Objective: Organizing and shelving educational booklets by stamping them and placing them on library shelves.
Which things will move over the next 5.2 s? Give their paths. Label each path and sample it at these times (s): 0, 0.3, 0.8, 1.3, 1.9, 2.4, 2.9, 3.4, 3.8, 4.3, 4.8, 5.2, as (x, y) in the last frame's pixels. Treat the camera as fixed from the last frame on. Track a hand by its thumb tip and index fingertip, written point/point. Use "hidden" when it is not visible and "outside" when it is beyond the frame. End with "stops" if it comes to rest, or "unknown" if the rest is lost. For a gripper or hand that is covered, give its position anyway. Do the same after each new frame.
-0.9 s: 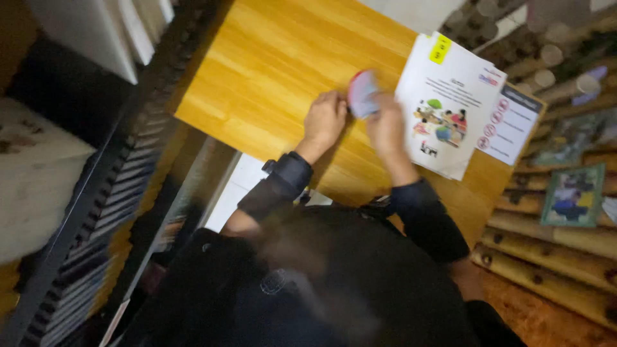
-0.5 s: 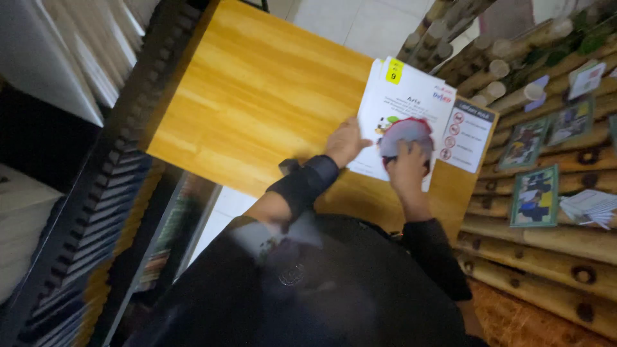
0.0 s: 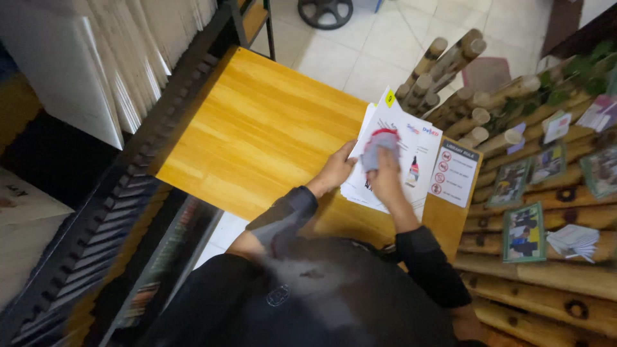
gray cloth with red trim: (382, 147) (392, 102) (311, 117) (321, 79) (288, 102) (292, 91) (300, 171) stops
white Arts 9 booklet: (380, 145) (362, 127) (277, 109) (224, 146) (218, 149) (199, 134) (223, 136) (230, 146) (232, 143) (242, 123) (244, 109) (262, 127)
left hand: (356, 159)/(357, 141) (336, 148)/(340, 127) (286, 171)/(282, 138) (213, 168)/(205, 143) (225, 168)/(214, 145) (210, 163)/(195, 139) (229, 166)/(228, 141) (239, 157)/(248, 136) (244, 158)/(255, 140) (198, 142)/(208, 131) (160, 148)/(170, 137) (247, 160)/(231, 136)
right hand: (374, 169)/(382, 145) (374, 135)/(384, 106) (286, 122)/(296, 90) (290, 121)/(296, 97) (266, 151)/(256, 125) (276, 132)/(268, 107) (243, 173)/(243, 121) (257, 179)/(258, 115) (255, 183)/(261, 114) (300, 145)/(291, 115) (346, 134)/(347, 112) (310, 154)/(305, 132)

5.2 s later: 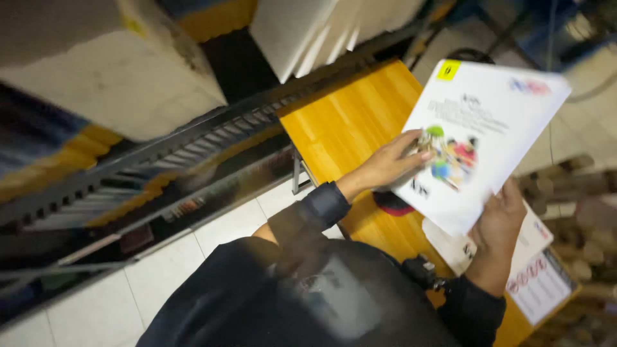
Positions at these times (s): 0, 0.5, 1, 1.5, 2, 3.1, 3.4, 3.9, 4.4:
gray cloth with red trim: (392, 201) (392, 201) (392, 201) (392, 201) (392, 201) (418, 216) (503, 244) (476, 246) (484, 236)
white Arts 9 booklet: (472, 140) (339, 127) (197, 25) (151, 60) (155, 51) hidden hidden hidden hidden
white Arts 9 booklet: (472, 246) (472, 246) (472, 246) (472, 246) (472, 246) (472, 246) (472, 246) (472, 246) (497, 233)
left hand: (421, 156)/(416, 132) (294, 153)/(294, 145) (188, 93)/(182, 94) (172, 93)/(169, 99) (211, 117)/(203, 110) (467, 179)/(471, 173) (474, 200)/(468, 198) (460, 236)/(459, 225) (479, 239)/(481, 228)
right hand: (480, 185)/(490, 167) (380, 145)/(380, 127) (226, 21)/(222, 0) (191, 89)/(172, 72) (295, 127)/(291, 113) (435, 210)/(436, 203) (516, 254)/(519, 240) (460, 239)/(481, 231) (477, 244)/(497, 235)

